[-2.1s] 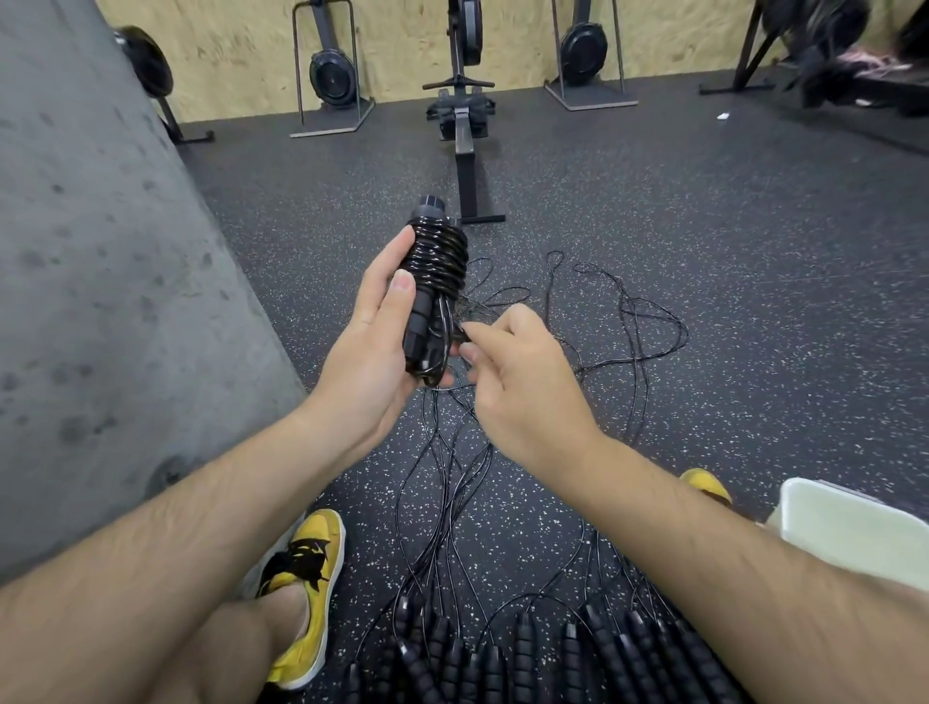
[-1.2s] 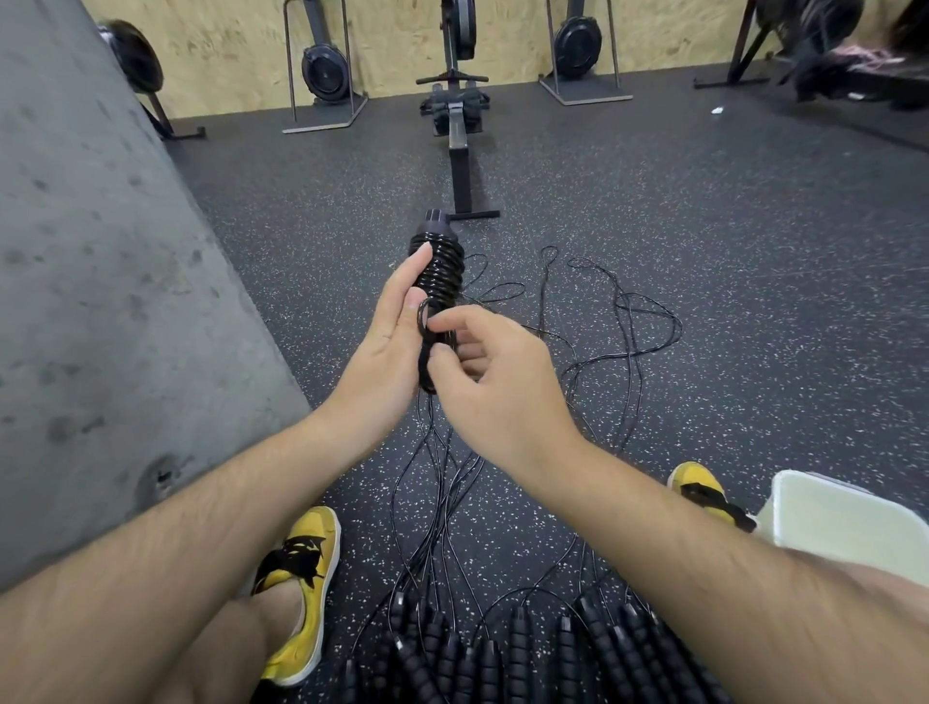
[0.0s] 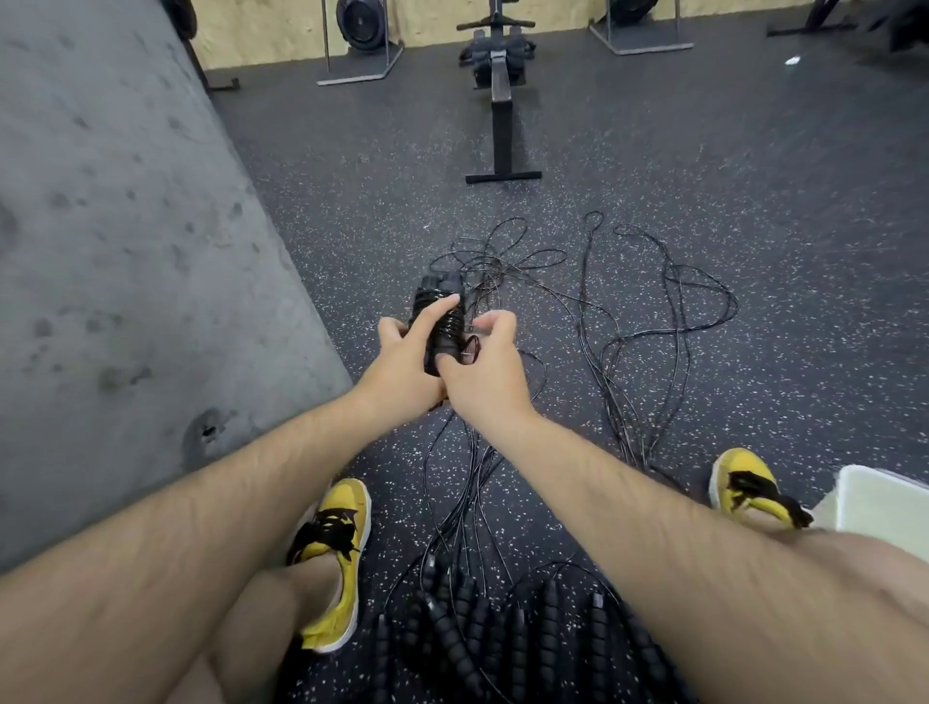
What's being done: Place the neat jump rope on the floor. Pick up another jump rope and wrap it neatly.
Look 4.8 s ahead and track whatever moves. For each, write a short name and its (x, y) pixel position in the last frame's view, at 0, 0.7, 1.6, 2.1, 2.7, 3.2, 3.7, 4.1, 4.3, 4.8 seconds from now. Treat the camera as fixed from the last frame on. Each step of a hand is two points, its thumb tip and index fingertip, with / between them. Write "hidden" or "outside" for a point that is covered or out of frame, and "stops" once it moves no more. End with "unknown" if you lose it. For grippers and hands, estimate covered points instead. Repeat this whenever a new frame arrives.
black jump rope: (443, 322) (400, 438) (404, 468) stops
black jump rope: hidden hidden hidden hidden (465, 524) (459, 535) (438, 545) (441, 530) (458, 514) (487, 489)
left hand: (438, 375)/(452, 294) (420, 447)/(400, 451) (455, 554)/(449, 545) (471, 534)/(466, 521) (448, 526)/(455, 511) (453, 540)/(448, 549) (433, 521)/(436, 534) (452, 521)/(458, 525) (445, 525)/(466, 525) (485, 436)/(501, 443)
right hand: (449, 357)/(477, 328) (407, 465)/(408, 449) (472, 535)/(462, 534) (494, 545)/(492, 532) (474, 533)/(470, 519) (475, 535)/(462, 528) (451, 552)/(437, 546) (435, 489)/(431, 508) (459, 476)/(446, 487) (501, 494)/(487, 503)

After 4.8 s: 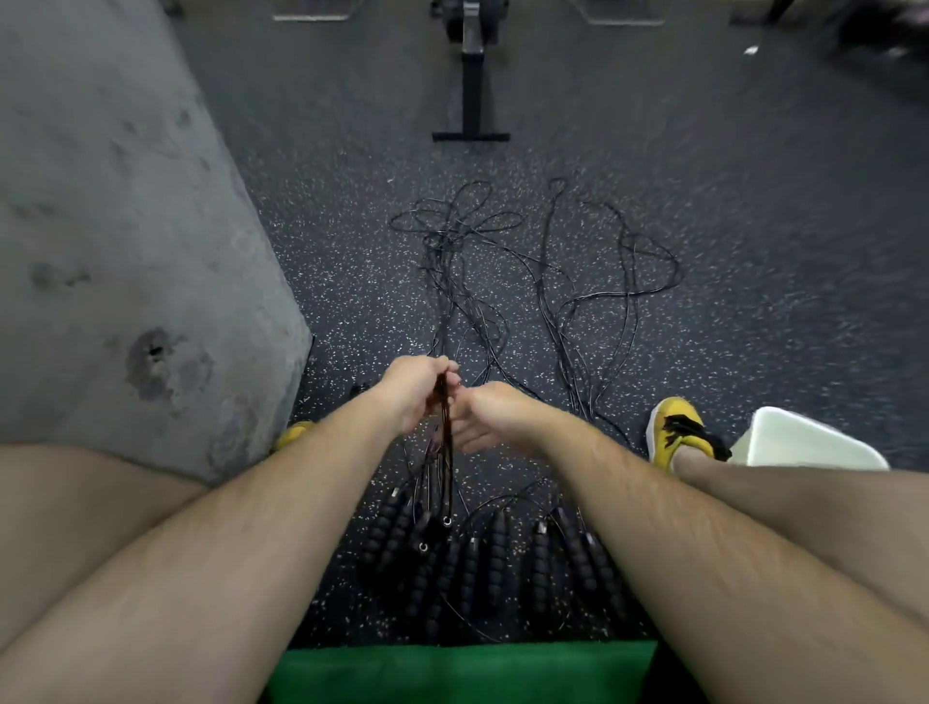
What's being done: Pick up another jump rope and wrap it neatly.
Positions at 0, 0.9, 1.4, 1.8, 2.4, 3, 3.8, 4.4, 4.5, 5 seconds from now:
black jump rope: (444, 414) (456, 370) (483, 296) (465, 278) (486, 304) (486, 276) (483, 285) (473, 281) (477, 301) (512, 302)
left hand: (444, 364)/(459, 370) (476, 331)/(488, 356) (456, 178)/(485, 206) (495, 198)/(511, 214) (447, 191)/(484, 200) (495, 239)/(509, 256) (495, 253)/(505, 271) (480, 200)/(492, 223) (486, 263)/(493, 272) (504, 141)/(524, 160)
right hand: (458, 414)/(444, 425) (461, 301)/(451, 332) (467, 239)/(457, 276) (514, 147)/(486, 189) (482, 303)/(482, 306) (504, 164)/(495, 176) (503, 179)/(498, 207) (488, 183)/(487, 207) (497, 160)/(491, 185) (502, 226)/(515, 249)

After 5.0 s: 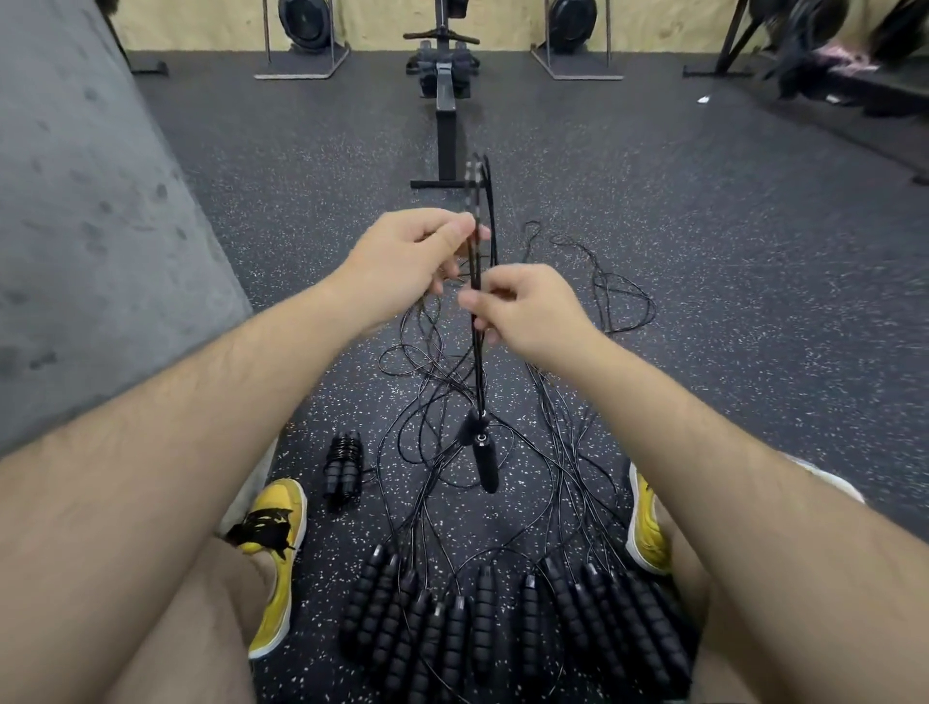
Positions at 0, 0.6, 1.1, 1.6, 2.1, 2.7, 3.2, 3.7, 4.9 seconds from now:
black jump rope: (479, 370) (457, 378) (459, 383) (458, 375) (451, 363) (467, 357) (455, 307) (457, 306) (426, 256)
left hand: (463, 222)/(484, 237) (465, 264)/(467, 282) (460, 322)/(450, 329) (470, 295)/(453, 310) (438, 238)/(450, 255) (433, 374)/(463, 279) (429, 328)/(409, 279) (432, 333)/(426, 294) (435, 285)/(437, 193)
right hand: (466, 297)/(480, 319) (440, 343)/(445, 343) (449, 268)/(469, 294) (460, 261)/(470, 300) (404, 367)/(439, 319) (439, 369)/(446, 328) (464, 356)/(468, 265) (470, 331)/(484, 287) (379, 323)/(368, 334)

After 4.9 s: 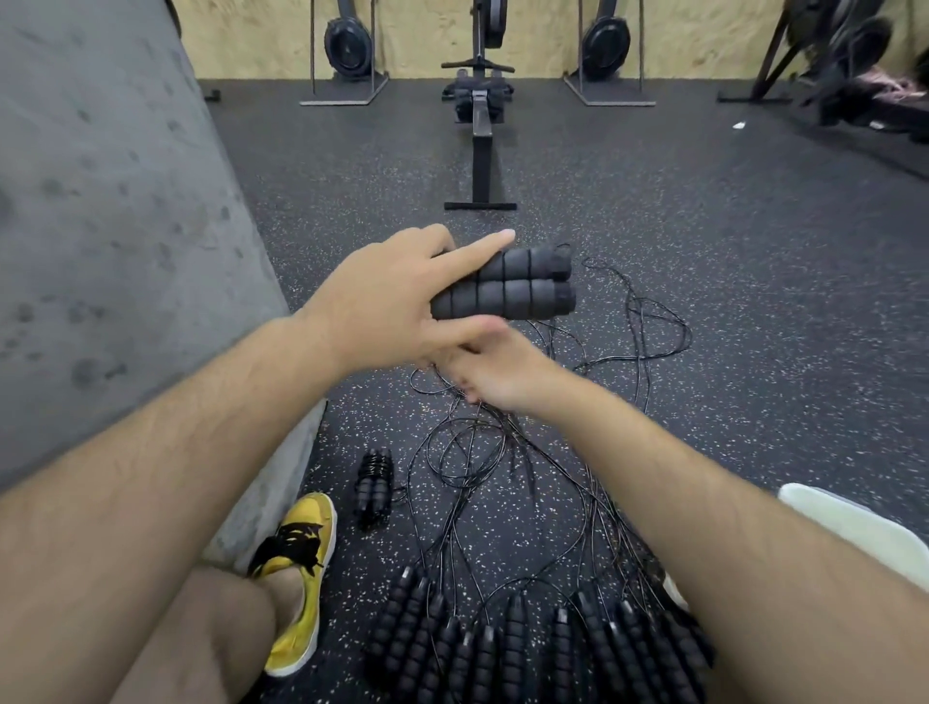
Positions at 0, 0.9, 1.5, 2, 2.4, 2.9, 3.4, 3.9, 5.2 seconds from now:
black jump rope: (486, 284) (469, 309) (475, 313) (469, 310) (487, 355) (468, 284) (454, 338) (502, 364) (514, 378)
left hand: (498, 314)/(500, 224) (468, 343)/(472, 259) (481, 347)/(481, 278) (477, 344)/(474, 246) (495, 390)/(491, 319) (487, 322)/(452, 272) (458, 367)/(436, 315) (514, 403)/(507, 335) (525, 418)/(514, 350)
right hand: (434, 349)/(424, 359) (519, 314)/(526, 326) (528, 311)/(533, 315) (559, 288)/(543, 289) (556, 286)/(535, 288) (486, 341)/(473, 362) (511, 337)/(524, 344) (551, 317)/(542, 330) (551, 306)/(557, 322)

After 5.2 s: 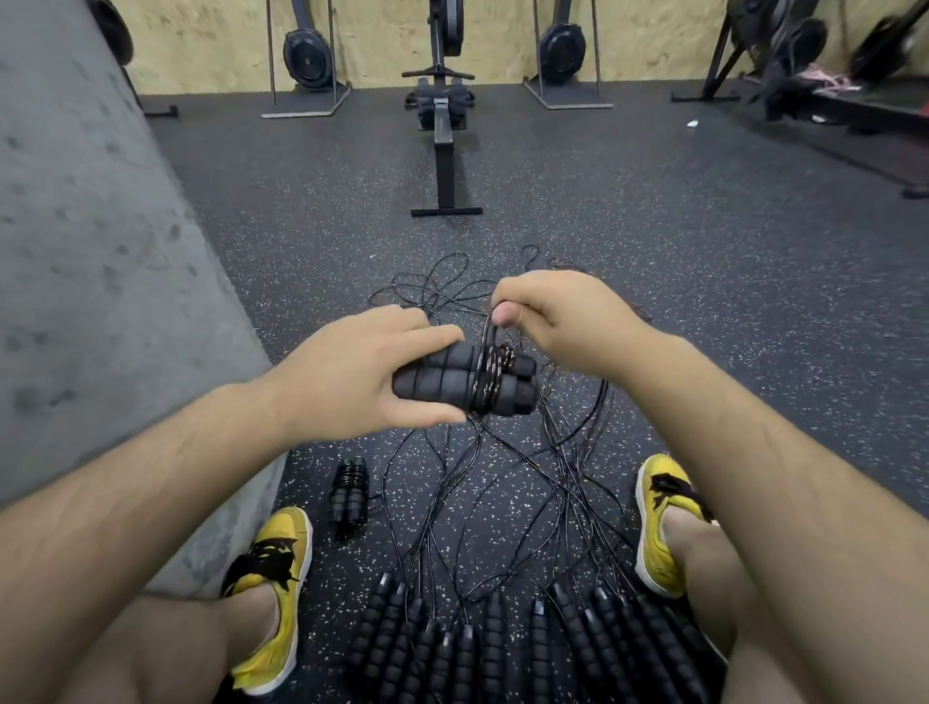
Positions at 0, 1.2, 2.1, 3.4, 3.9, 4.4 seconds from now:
black jump rope: (457, 377) (430, 364) (483, 377) (465, 386) (443, 300) (418, 336)
left hand: (465, 414)/(456, 351) (424, 391)/(419, 336) (483, 413)/(487, 340) (450, 421)/(472, 344) (435, 355)/(429, 281) (402, 381)/(417, 311)
right hand: (489, 306)/(498, 321) (461, 345)/(473, 351) (497, 321)/(507, 337) (480, 320)/(485, 325) (446, 344)/(436, 373) (449, 355)/(467, 367)

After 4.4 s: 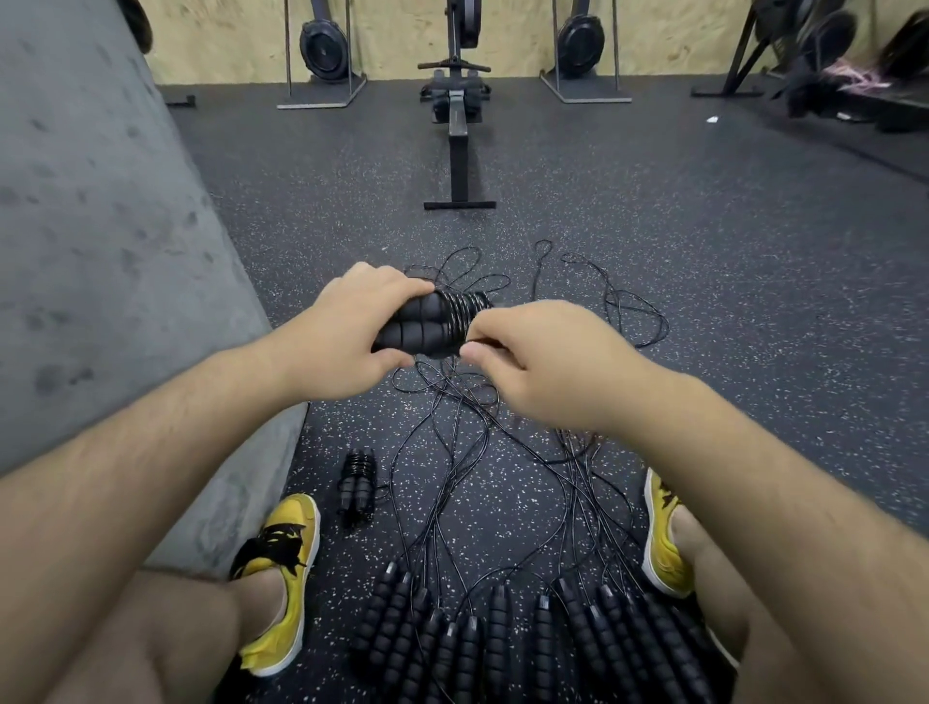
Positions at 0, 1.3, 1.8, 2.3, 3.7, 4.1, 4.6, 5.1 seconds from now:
black jump rope: (433, 324) (439, 325) (518, 355) (455, 266) (451, 241) (432, 234) stops
left hand: (415, 369)/(431, 300) (412, 367)/(418, 304) (488, 419)/(490, 331) (454, 310)/(423, 245) (426, 229)/(443, 177) (408, 219)/(428, 172) (415, 235)/(442, 202) (425, 262)/(430, 217)
right hand: (464, 343)/(481, 356) (432, 372)/(461, 403) (514, 302)/(529, 320) (449, 334)/(449, 360) (508, 233)/(496, 174) (485, 274)/(501, 190) (470, 291)/(473, 271) (461, 290)/(473, 287)

